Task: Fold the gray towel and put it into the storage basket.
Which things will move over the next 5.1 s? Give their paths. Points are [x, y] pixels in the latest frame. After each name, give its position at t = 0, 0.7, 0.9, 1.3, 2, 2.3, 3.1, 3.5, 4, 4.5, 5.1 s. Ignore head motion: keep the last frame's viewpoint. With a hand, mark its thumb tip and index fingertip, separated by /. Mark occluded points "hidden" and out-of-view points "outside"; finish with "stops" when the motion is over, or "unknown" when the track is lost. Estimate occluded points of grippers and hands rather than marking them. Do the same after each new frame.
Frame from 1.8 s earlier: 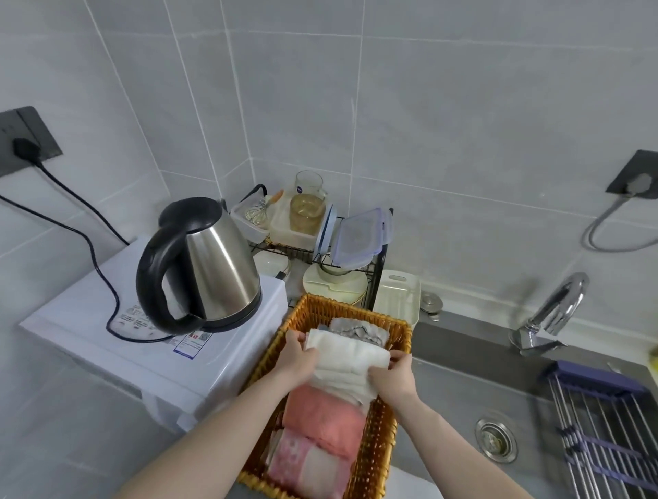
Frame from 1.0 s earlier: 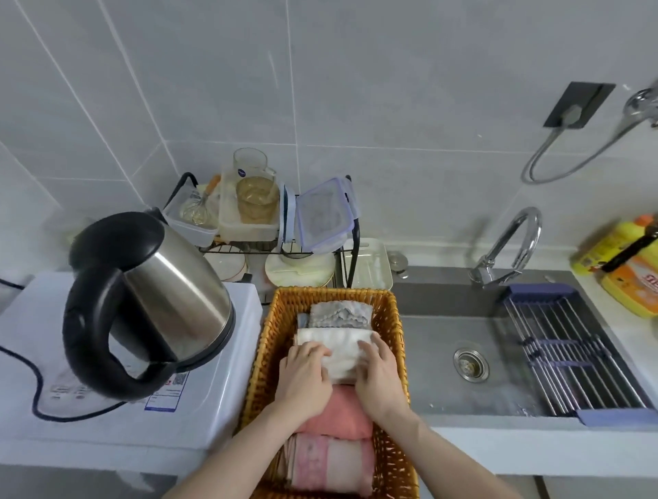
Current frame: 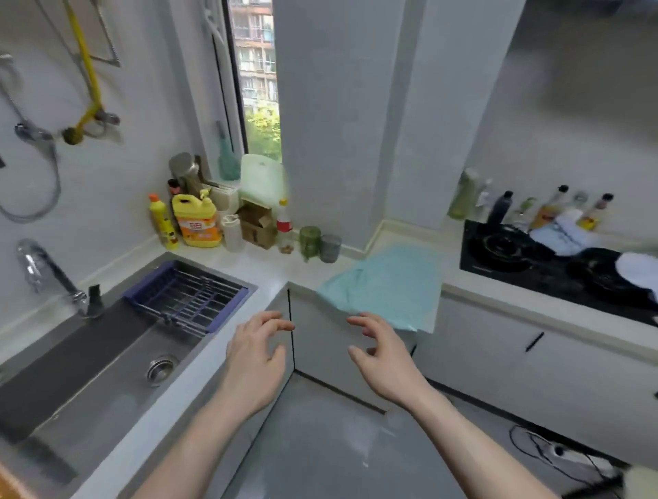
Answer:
left hand: [279, 346]/[294, 328] [474, 279]/[489, 271] [501, 263]/[518, 256] [582, 259]/[598, 254] [651, 275]/outside [650, 274]/[656, 270] outside outside outside outside outside
right hand: [352, 346]/[347, 321] [546, 307]/[546, 285] [572, 290]/[575, 269] [646, 293]/[654, 276] outside outside outside outside outside outside outside

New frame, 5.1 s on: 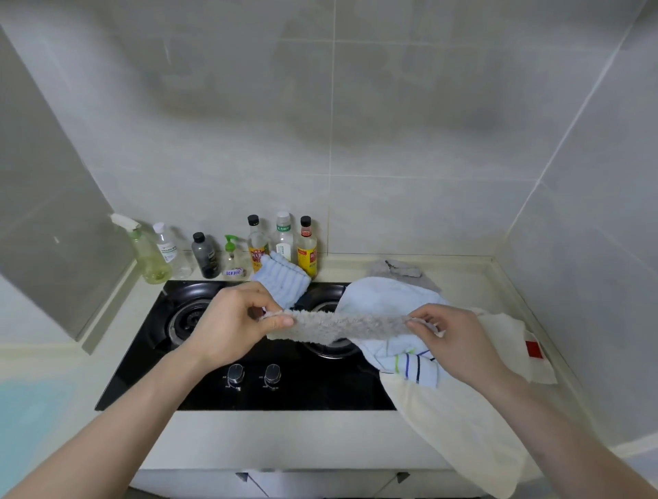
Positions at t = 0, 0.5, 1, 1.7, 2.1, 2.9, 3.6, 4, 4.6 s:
gray textured towel: [344, 326] [344, 430] [342, 448] [343, 438] [348, 437] [347, 432] [310, 438] [297, 440] [310, 443]
left hand: [292, 322]/[282, 322] [295, 473]/[286, 478] [285, 447]/[282, 458] [279, 417]/[292, 410] [283, 435]/[299, 414] [280, 468]/[305, 435] [269, 465]/[289, 445] [260, 455]/[278, 437] [286, 430]/[277, 417]
right hand: [410, 325]/[410, 330] [411, 466]/[416, 477] [409, 439]/[403, 435] [391, 405]/[390, 403] [390, 415]/[399, 403] [383, 407]/[392, 399] [311, 427]/[304, 419] [295, 436]/[284, 422] [325, 417]/[340, 406]

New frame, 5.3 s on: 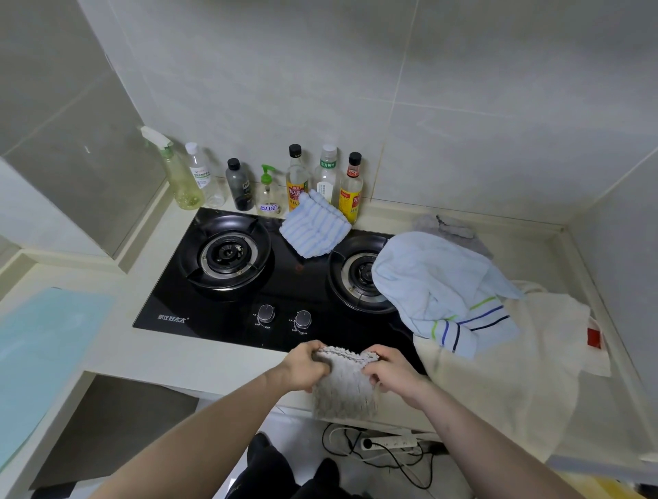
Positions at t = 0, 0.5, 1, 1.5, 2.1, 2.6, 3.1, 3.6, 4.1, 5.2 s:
gray textured towel: [344, 382] [347, 376] [350, 379] [349, 385] [346, 388] [334, 392] [100, 476] outside hidden hidden
left hand: [323, 369]/[331, 357] [326, 368]/[338, 354] [318, 380]/[336, 367] [315, 401]/[336, 390] [315, 416]/[333, 392] [310, 412]/[319, 394] [92, 478]/[100, 463] outside unknown
right hand: [366, 373]/[358, 362] [370, 371]/[366, 355] [370, 382]/[365, 375] [366, 395]/[358, 381] [367, 391]/[375, 368] [351, 394]/[356, 380] [176, 433]/[184, 412] outside unknown

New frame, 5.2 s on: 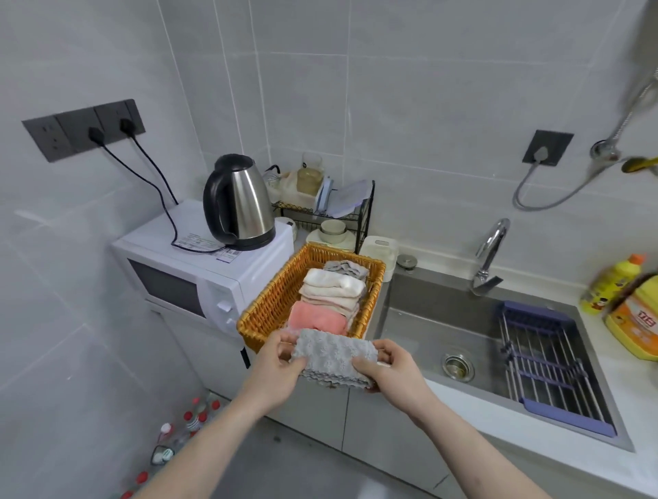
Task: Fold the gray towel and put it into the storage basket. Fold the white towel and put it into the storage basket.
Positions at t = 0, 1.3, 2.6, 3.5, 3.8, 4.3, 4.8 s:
gray textured towel: [333, 357] [300, 324] [296, 328] hidden hidden hidden hidden
left hand: [306, 356]/[299, 342] [290, 324]/[292, 322] [414, 381]/[433, 374] unknown
right hand: [353, 363]/[361, 352] [323, 338]/[330, 332] [439, 440]/[462, 422] unknown

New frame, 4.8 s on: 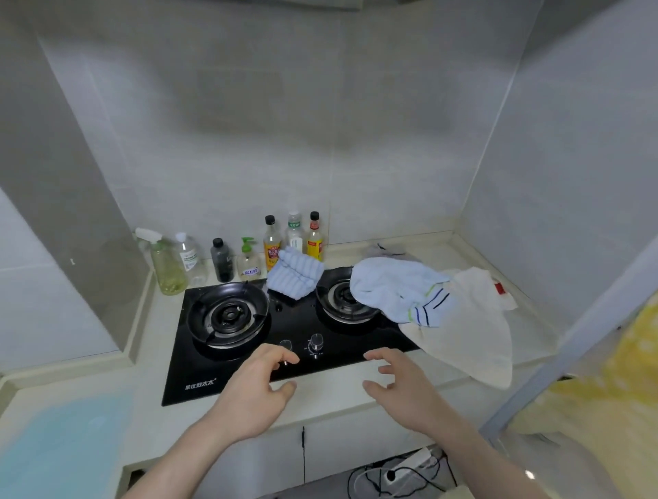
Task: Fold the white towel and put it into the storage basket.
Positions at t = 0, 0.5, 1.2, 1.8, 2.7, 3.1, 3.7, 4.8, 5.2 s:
bluish-white towel with colored stripes: [400, 289] [400, 289] [400, 289] [406, 285] [423, 233] [427, 234] [398, 222] [389, 198] [376, 166]
left hand: [294, 381]/[300, 361] [351, 325]/[352, 312] [359, 316]/[359, 306] [380, 308]/[380, 297] [430, 192]/[428, 187] [429, 159]/[429, 164] [414, 125]/[398, 128] [328, 83]/[327, 84] [320, 15]/[313, 11]
right hand: [365, 379]/[363, 355] [419, 335]/[417, 320] [433, 330]/[432, 325] [433, 323]/[431, 322] [445, 166]/[433, 159] [459, 178]/[458, 165] [458, 170]/[465, 180] [464, 77]/[466, 88] [472, 8]/[465, 16]

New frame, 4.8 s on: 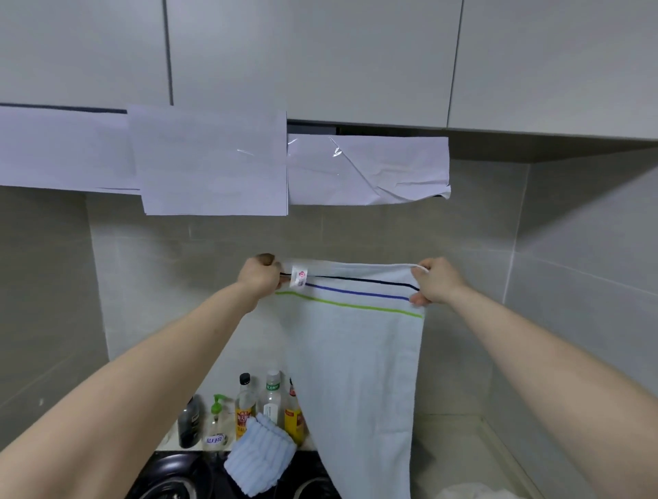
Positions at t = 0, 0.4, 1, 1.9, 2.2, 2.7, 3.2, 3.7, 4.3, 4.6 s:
bluish-white towel with colored stripes: [356, 381] [343, 341] [331, 410] outside outside outside outside outside outside outside
left hand: [275, 268]/[280, 266] [267, 218]/[266, 214] [244, 347]/[250, 362] outside outside outside outside [272, 484]/[273, 497] outside outside
right hand: [417, 267]/[418, 279] [412, 213]/[409, 217] [416, 336]/[419, 349] outside outside outside [405, 497]/outside [388, 466]/[388, 475] [383, 481]/[381, 482] [385, 483]/[381, 485]

